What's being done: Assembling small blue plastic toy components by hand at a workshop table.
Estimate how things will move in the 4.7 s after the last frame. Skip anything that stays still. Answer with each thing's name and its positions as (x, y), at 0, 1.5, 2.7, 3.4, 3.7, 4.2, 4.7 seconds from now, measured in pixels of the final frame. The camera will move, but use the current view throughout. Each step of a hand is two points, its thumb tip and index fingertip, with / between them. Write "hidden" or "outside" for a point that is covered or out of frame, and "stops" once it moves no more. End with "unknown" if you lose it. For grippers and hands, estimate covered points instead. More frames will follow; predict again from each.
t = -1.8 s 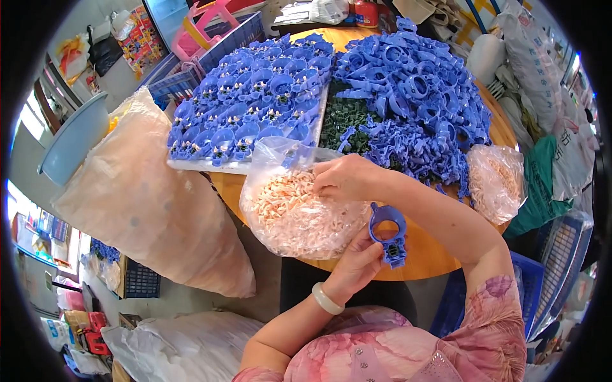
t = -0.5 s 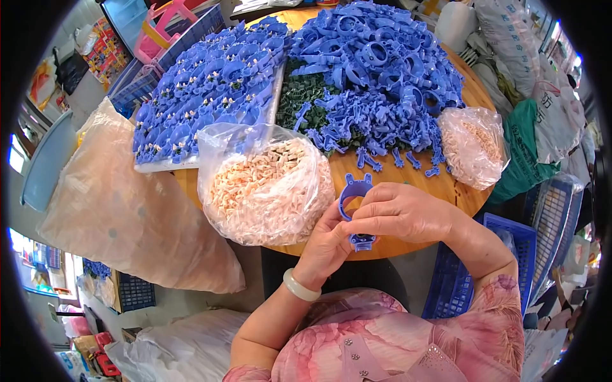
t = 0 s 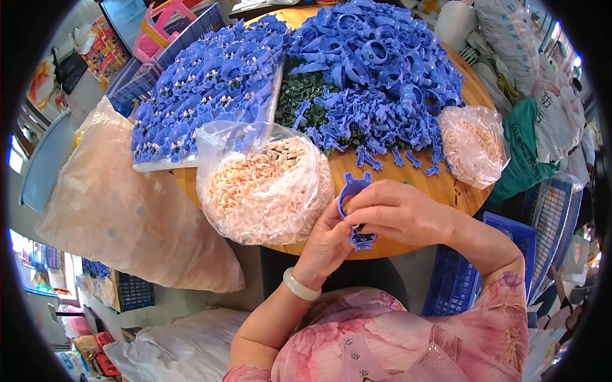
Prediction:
small beige plastic piece: (356, 229) (346, 225) (342, 225) (355, 226) (359, 230) (361, 232) (354, 228)
left hand: (345, 220)/(356, 191) (338, 225)/(346, 196) (334, 222)/(342, 196) (352, 231)/(343, 191) (359, 238)/(350, 199) (364, 243)/(346, 197) (350, 227)/(368, 203)
right hand: (366, 233)/(351, 223) (461, 148)/(462, 138) (483, 135)/(478, 131) (375, 219)/(380, 215) (370, 220)/(376, 215) (370, 223)/(372, 218) (363, 189)/(359, 179)

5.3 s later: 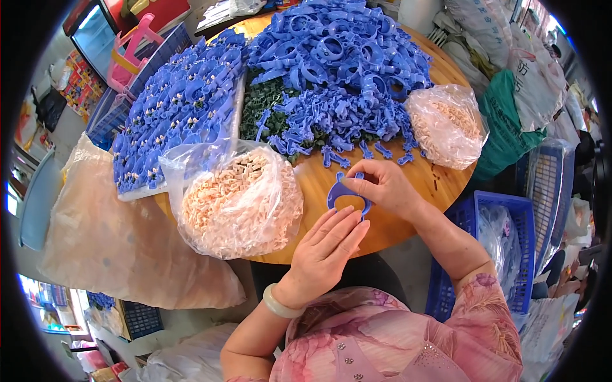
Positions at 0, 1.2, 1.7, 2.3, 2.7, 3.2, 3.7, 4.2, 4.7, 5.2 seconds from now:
blue ring-shaped toy shell: (349, 197) (346, 210) (345, 210) (346, 212) (347, 212) (346, 212) (346, 213) (345, 209) (347, 206) (344, 203)
small blue toy limb: hidden hidden (358, 159) (346, 206) (347, 205) (343, 205) (343, 206) (336, 201) (337, 199) hidden
small blue toy limb: hidden hidden hidden hidden hidden hidden hidden hidden (377, 157) (353, 221)
left hand: (354, 246)/(365, 221) (323, 212)/(320, 191) (320, 210)/(319, 189) (325, 210)/(322, 189) (329, 211)/(324, 190) (327, 208)/(324, 189) (329, 211)/(324, 190) (325, 207)/(322, 189) stops
right hand: (347, 183)/(347, 181) (361, 171)/(361, 167) (368, 163)/(359, 156) (360, 209)/(353, 205) (359, 205)/(354, 201) (356, 206)/(347, 197) (355, 209)/(352, 202) (328, 158)/(313, 150) (379, 167)/(373, 156) (366, 222)/(363, 213)

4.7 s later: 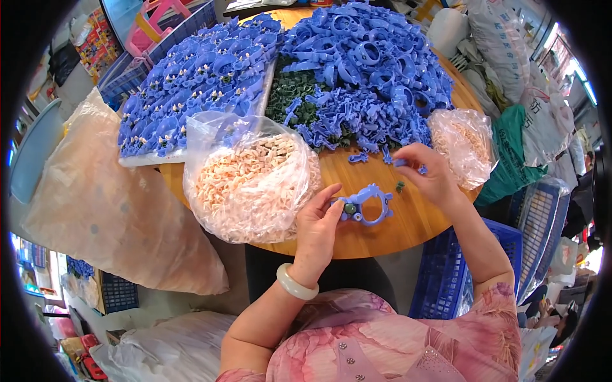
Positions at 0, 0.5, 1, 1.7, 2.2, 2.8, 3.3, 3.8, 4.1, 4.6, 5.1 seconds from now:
blue ring-shaped toy shell: (363, 206) (362, 203) (362, 200) (363, 200) (365, 200) (365, 203) (366, 205) (369, 208) (377, 200) (383, 190) (305, 94)
small blue toy limb: (400, 163) (371, 221) (366, 218) (368, 217) (369, 216) (368, 219) (369, 220) (366, 222) hidden hidden hidden
left hand: (338, 202)/(339, 187) (339, 202)/(338, 184) (343, 203)/(340, 187) (349, 202)/(345, 186) (351, 201)/(348, 185) (351, 201)/(348, 185) (352, 203)/(349, 185) (351, 206)/(350, 185) (356, 205)/(364, 177) (361, 209)/(368, 174) (280, 134)/(268, 89)
right hand: (399, 173)/(396, 162) (382, 224)/(382, 214) (376, 222)/(374, 215) (375, 223)/(374, 212) (375, 224)/(375, 213) (377, 225)/(376, 215) (373, 228)/(376, 220) (387, 220)/(393, 213) (386, 211)/(390, 182) (397, 196)/(400, 188) (408, 183)/(406, 169)

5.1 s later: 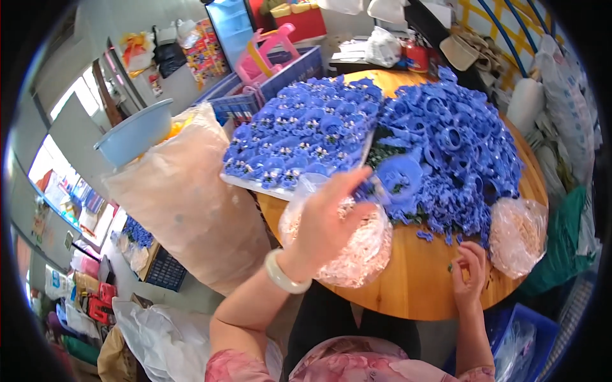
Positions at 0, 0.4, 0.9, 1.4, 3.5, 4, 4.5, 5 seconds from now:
blue ring-shaped toy shell: (392, 181) (232, 127) (249, 130) (249, 132) hidden hidden hidden hidden
small dark green plastic piece: (450, 268) (450, 268) (450, 268) (450, 268) (450, 268) (446, 275) (442, 278) (411, 292)
left hand: (368, 207)/(367, 172) (238, 127)/(227, 115) (255, 137)/(244, 124) (258, 142)/(247, 130) (399, 266)/(413, 256) (392, 262)/(409, 254) (392, 263)/(412, 257) (392, 271)/(412, 260)
right hand: (459, 262)/(460, 250) (449, 266)/(446, 257) (447, 265)/(445, 261) (445, 268)/(442, 265) (455, 271)/(459, 263) (445, 284)/(448, 279) (444, 287)/(447, 284) (421, 303)/(420, 298)

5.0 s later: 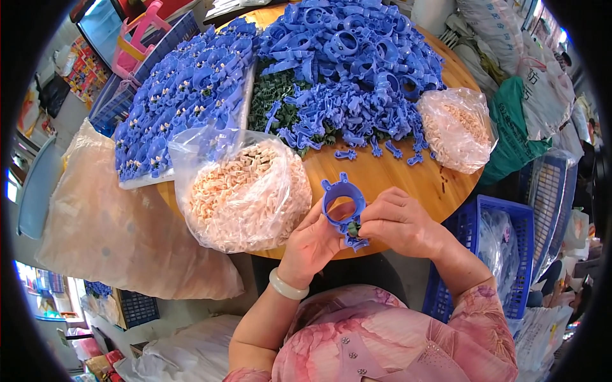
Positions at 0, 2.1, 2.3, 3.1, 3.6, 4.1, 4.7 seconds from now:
left hand: (321, 211)/(341, 189) (325, 219)/(337, 186) (324, 215)/(336, 184) (325, 204)/(349, 185) (323, 211)/(342, 186) (322, 207)/(341, 185) (325, 214)/(331, 179)
right hand: (372, 237)/(368, 232) (365, 239)/(357, 231) (361, 238)/(355, 230) (360, 192)/(358, 169) (336, 159)/(329, 147) (246, 177)/(242, 175) (316, 174)/(309, 170)

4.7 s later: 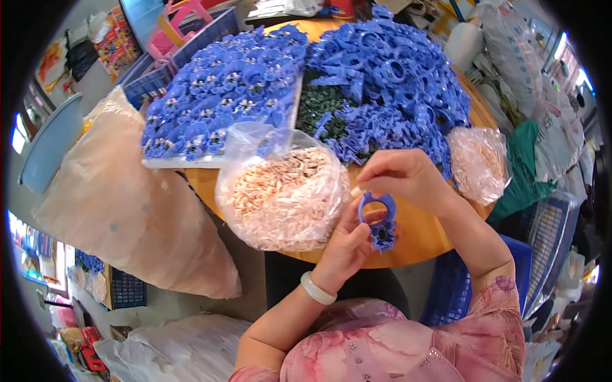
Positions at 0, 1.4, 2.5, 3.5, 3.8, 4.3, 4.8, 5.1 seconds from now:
blue ring-shaped toy shell: (380, 221) (369, 230) (371, 225) (370, 231) (371, 229) (370, 221) (364, 217) (366, 217)
small dark green plastic piece: (382, 235) (380, 242) (381, 241) (372, 249) (374, 247) (374, 239) stops
small beige plastic piece: (357, 191) (377, 243) (371, 241) (363, 245) (365, 242) (366, 235) (361, 229) (363, 231)
small beige plastic piece: hidden hidden hidden hidden (447, 185) (395, 223) (390, 206) (388, 204)
left hand: (367, 224)/(372, 194) (377, 258)/(362, 202) (363, 237)/(373, 208) (350, 235)/(373, 214) (349, 231)/(373, 212) (352, 225)/(371, 205) (346, 219)/(367, 202) (346, 220)/(366, 202)
right hand: (368, 186)/(363, 181) (384, 249)/(386, 241) (415, 212)/(414, 202) (491, 148)/(487, 148) (451, 181)/(446, 181) (401, 221)/(396, 220) (396, 216)/(393, 207) (394, 217)/(392, 205)

